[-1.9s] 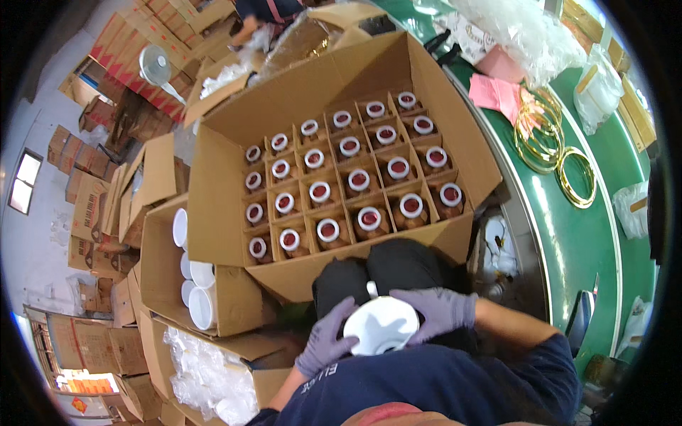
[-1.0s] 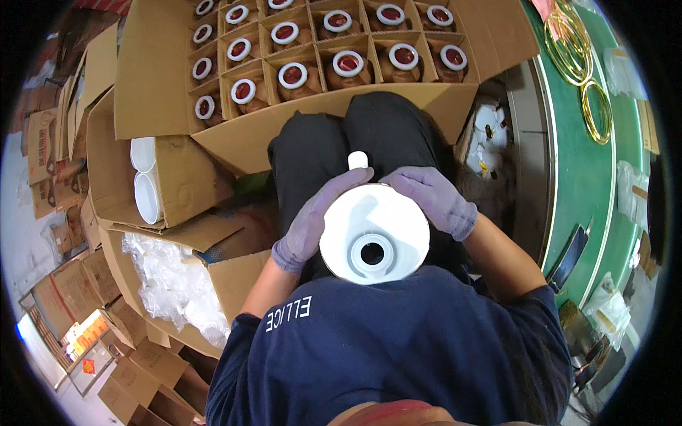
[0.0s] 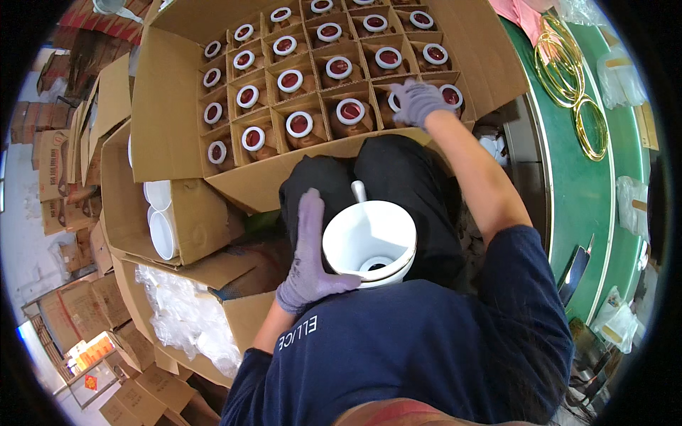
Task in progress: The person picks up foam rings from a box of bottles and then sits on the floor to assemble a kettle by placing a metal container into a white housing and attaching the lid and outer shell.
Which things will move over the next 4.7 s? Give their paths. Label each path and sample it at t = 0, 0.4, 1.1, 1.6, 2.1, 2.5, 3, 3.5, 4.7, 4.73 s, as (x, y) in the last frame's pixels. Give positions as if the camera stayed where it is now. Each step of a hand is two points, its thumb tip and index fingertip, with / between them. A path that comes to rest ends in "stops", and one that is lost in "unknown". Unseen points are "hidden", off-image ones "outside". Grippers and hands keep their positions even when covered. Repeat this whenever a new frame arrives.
white kettle housing with handle: (369, 244) (363, 249) (363, 249) (375, 270) (403, 253) (458, 219) (449, 224) (431, 194) (257, 110) (257, 110)
shiny metallic flask liner: (397, 106) (359, 112) (401, 120) (425, 241) (468, 230) (442, 188) (443, 189) (406, 162) (562, 180) (564, 183)
white foam seal ring: (397, 101) (375, 105) (318, 113) hidden hidden hidden hidden hidden (329, 197) (329, 197)
left hand: (354, 276)/(306, 199) (373, 173)/(299, 73) (318, 230)/(260, 172) (370, 310)/(316, 244) (380, 303)/(348, 228) (445, 307)/(400, 220) (440, 293)/(391, 216) (425, 273)/(369, 165) (338, 217)/(340, 206) (352, 228)/(354, 219)
right hand: (394, 110)/(392, 86) (368, 132)/(359, 52) (466, 137)/(440, 95) (441, 279)/(440, 198) (469, 244)/(471, 206) (485, 197)/(460, 163) (477, 197)/(454, 160) (467, 170)/(437, 144) (542, 172)/(507, 141) (552, 172)/(518, 139)

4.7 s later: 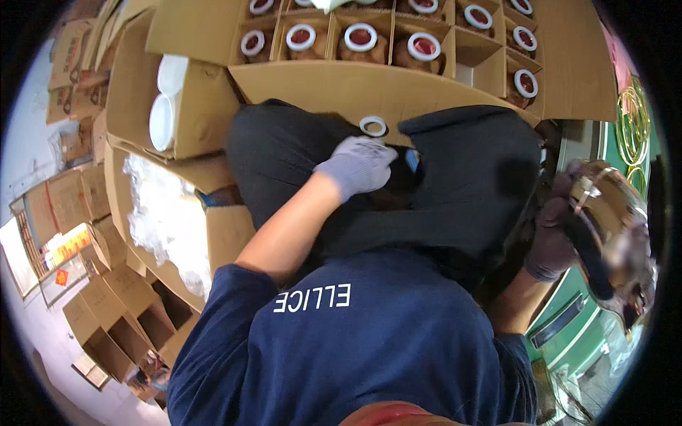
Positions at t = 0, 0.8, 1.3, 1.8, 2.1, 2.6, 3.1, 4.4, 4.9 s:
white kettle housing with handle: (341, 3) (341, 3) (341, 3) (341, 3) (341, 3) outside outside (532, 148) (519, 153)
shiny metallic flask liner: (610, 236) (602, 198) (504, 139) (485, 136) (480, 127) (523, 99) (524, 70) (514, 142) (489, 147)
white foam seal ring: (373, 127) (384, 109) (409, 71) (477, 166) (508, 109) (521, 77) (488, 35) hidden hidden
left hand: (385, 168)/(389, 159) (392, 93)/(386, 95) (410, 121)/(382, 70) (460, 194)/(468, 157) (484, 206)/(536, 112) (334, 14)/outside (315, 25)/outside (503, 260)/(582, 78) (469, 255)/(497, 42)
right hand: (603, 219)/(592, 168) (589, 202)/(578, 155) (546, 162)/(528, 126) (533, 164)/(502, 126) (523, 151)/(496, 117) (532, 123)/(524, 90) (560, 112)/(538, 83) (543, 157)/(533, 111) (545, 168)/(536, 120)

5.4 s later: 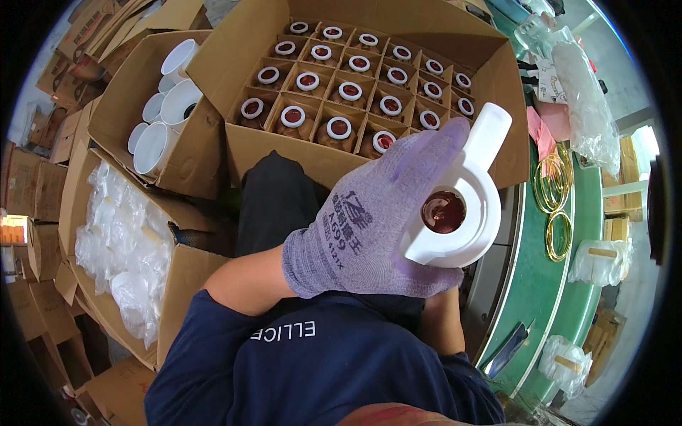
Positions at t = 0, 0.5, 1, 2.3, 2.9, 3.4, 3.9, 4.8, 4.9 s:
white kettle housing with handle: (456, 211) (457, 210) (420, 212) (334, 260) (368, 293) stops
shiny metallic flask liner: (442, 212) (439, 209) (485, 216) (372, 222) (367, 219) (367, 219) hidden hidden hidden
white outer shell with gold pattern: hidden hidden hidden (157, 56) (127, 55) (364, 205) (355, 230) (359, 238) (344, 248)
left hand: (445, 265)/(462, 127) (444, 263)/(468, 133) (370, 258)/(362, 176) (292, 168)/(285, 121) (114, 92)/(113, 57) (343, 188)/(346, 128) (337, 232)/(349, 190) (355, 245)/(355, 204) (344, 227)/(354, 200)
right hand: (465, 226)/(459, 196) (460, 226)/(455, 197) (482, 234)/(488, 199) (424, 223)/(421, 198) (451, 160)/(449, 132) (420, 219)/(416, 150) (405, 236)/(410, 184) (404, 209)/(393, 184) (387, 217)/(374, 198)

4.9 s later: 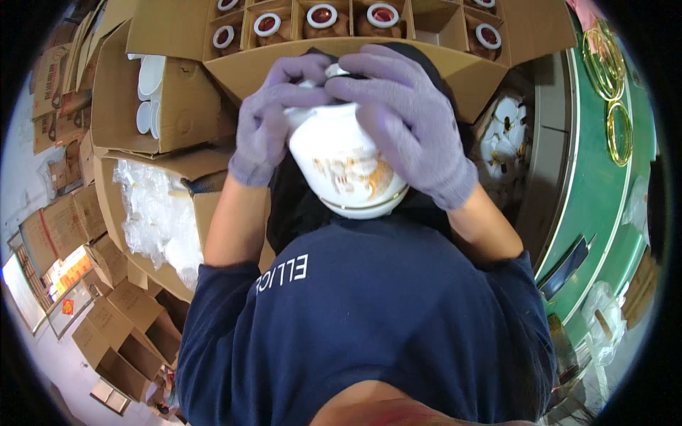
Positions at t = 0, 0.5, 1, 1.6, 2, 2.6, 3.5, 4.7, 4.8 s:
white kettle housing with handle: (362, 212) (362, 212) (362, 212) (355, 189) (351, 178) (342, 207) (359, 179) (359, 121) (359, 121)
white outer shell with gold pattern: (346, 147) (359, 130) (360, 124) (379, 157) (411, 175) (378, 143) (353, 106) (345, 88) (344, 87)
left hand: (319, 124)/(331, 87) (279, 68)/(310, 40) (303, 76)/(318, 36) (351, 55)/(375, 33) (348, 177)/(363, 146) (318, 192)/(339, 164) (334, 208)/(352, 200) (314, 135)/(312, 110) (317, 137)/(313, 116)
right hand: (375, 98)/(357, 78) (419, 90)/(391, 46) (384, 126)/(362, 65) (425, 165)/(398, 136) (459, 163)/(465, 159) (390, 106)/(411, 104) (508, 132)/(518, 133) (419, 150)/(374, 61) (413, 160)/(370, 63)

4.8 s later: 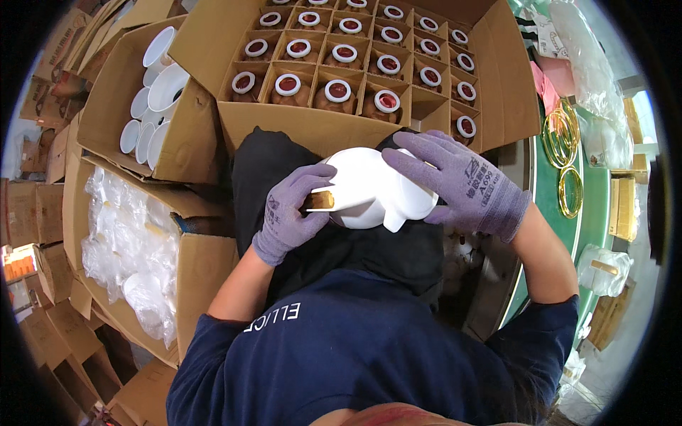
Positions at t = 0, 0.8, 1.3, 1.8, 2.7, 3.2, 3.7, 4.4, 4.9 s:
white kettle housing with handle: (357, 192) (404, 216) (361, 245) (361, 245) (361, 245) (361, 245) (343, 268) hidden hidden
white outer shell with gold pattern: (352, 160) (347, 190) (368, 176) (368, 176) (368, 176) (368, 176) (369, 196) hidden hidden
clear plastic bag: hidden hidden (127, 260) (324, 32) (347, 111) (347, 127) (300, 159) hidden hidden
left hand: (327, 201)/(329, 181) (378, 198)/(374, 185) (142, 215)/(125, 216) unknown
right hand: (418, 224)/(395, 144) (438, 205)/(442, 187) (477, 181)/(473, 165) outside (424, 154)/(425, 127) (422, 190)/(430, 176) (380, 297)/(373, 284) (597, 171)/(600, 174) (591, 162)/(602, 152)

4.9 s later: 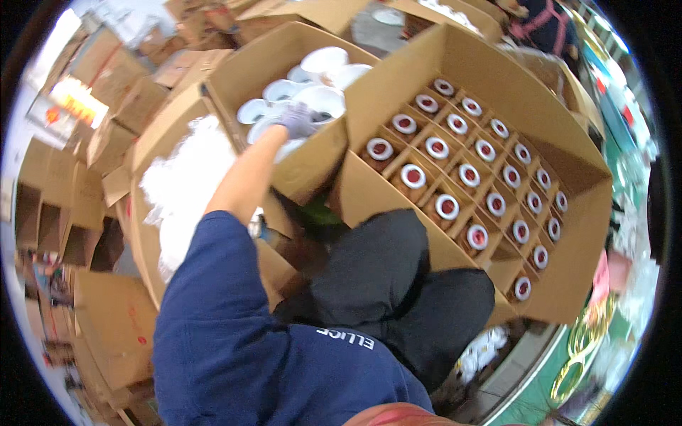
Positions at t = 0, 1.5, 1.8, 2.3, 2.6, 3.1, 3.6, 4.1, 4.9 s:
white kettle housing with handle: hidden (408, 324) (405, 322) (405, 322) (399, 327) (400, 323) (397, 315) stops
gold trim ring: hidden (563, 389) (564, 395) (400, 338) (388, 348) stops
shiny metallic flask liner: (475, 237) (475, 237) (475, 237) (475, 237) (475, 237) (475, 237) (475, 237) (467, 237) (488, 282)
left hand: (322, 128)/(320, 108) (400, 312)/(424, 280) (369, 244)/(390, 220) (371, 324)/(399, 297) (361, 351)/(383, 311) (373, 349)/(385, 322) (370, 343)/(379, 322) (408, 228)/(417, 211) (420, 289)/(413, 211)
right hand: (590, 370)/(604, 365) (564, 347)/(569, 346) (585, 357)/(587, 356) (434, 357)/(437, 349) (391, 371)/(421, 359) (388, 365)/(400, 360) (391, 355)/(411, 348) (463, 241)/(472, 222) (511, 316)/(511, 281)

